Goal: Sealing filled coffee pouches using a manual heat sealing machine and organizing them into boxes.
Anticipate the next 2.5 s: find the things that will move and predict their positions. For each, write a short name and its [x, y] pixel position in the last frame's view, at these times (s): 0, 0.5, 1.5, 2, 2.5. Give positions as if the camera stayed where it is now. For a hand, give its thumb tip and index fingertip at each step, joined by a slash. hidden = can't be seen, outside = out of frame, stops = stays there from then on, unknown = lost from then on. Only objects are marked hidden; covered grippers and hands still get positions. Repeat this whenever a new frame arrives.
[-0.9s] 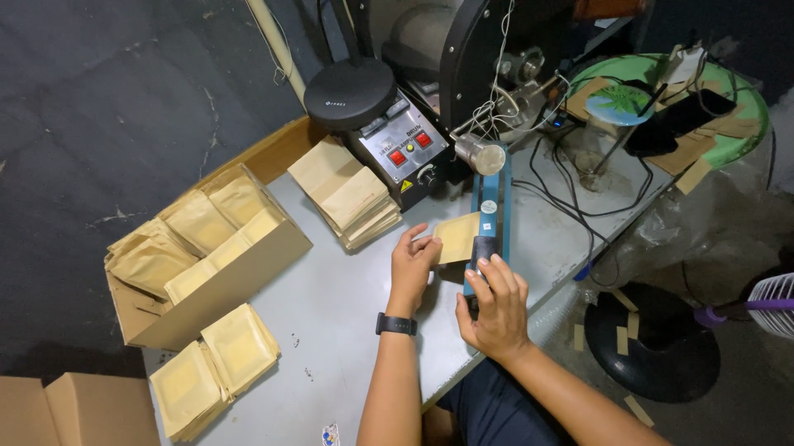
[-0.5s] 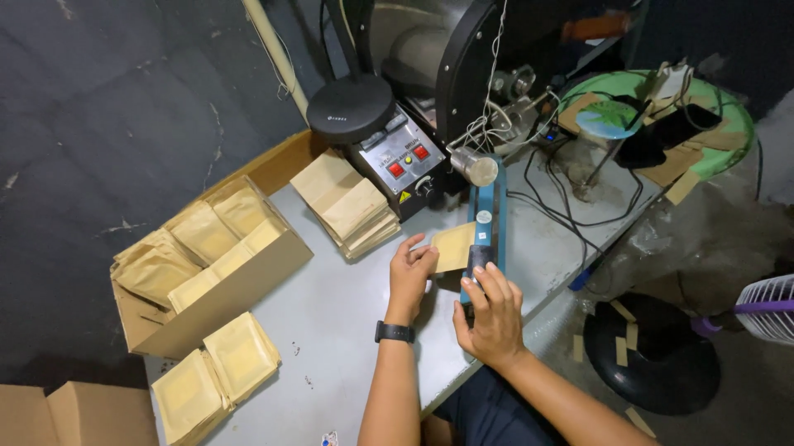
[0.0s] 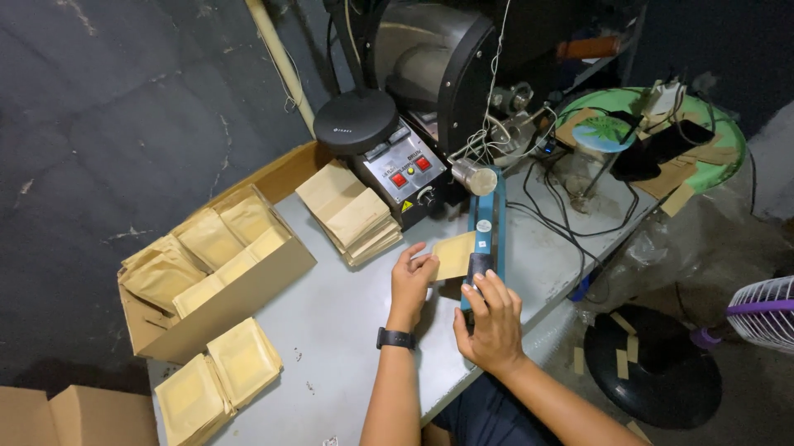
tan paper coffee pouch: [454, 255] [453, 255] [385, 260] [315, 290] [308, 335]
left hand: [434, 258]/[426, 245] [431, 258]/[424, 245] [372, 286]/[366, 259] [313, 311]/[301, 293] [280, 304]/[291, 312]
right hand: [458, 309]/[465, 287] [459, 310]/[466, 288] [424, 305]/[429, 273] [330, 260]/[332, 268] [295, 298]/[318, 311]

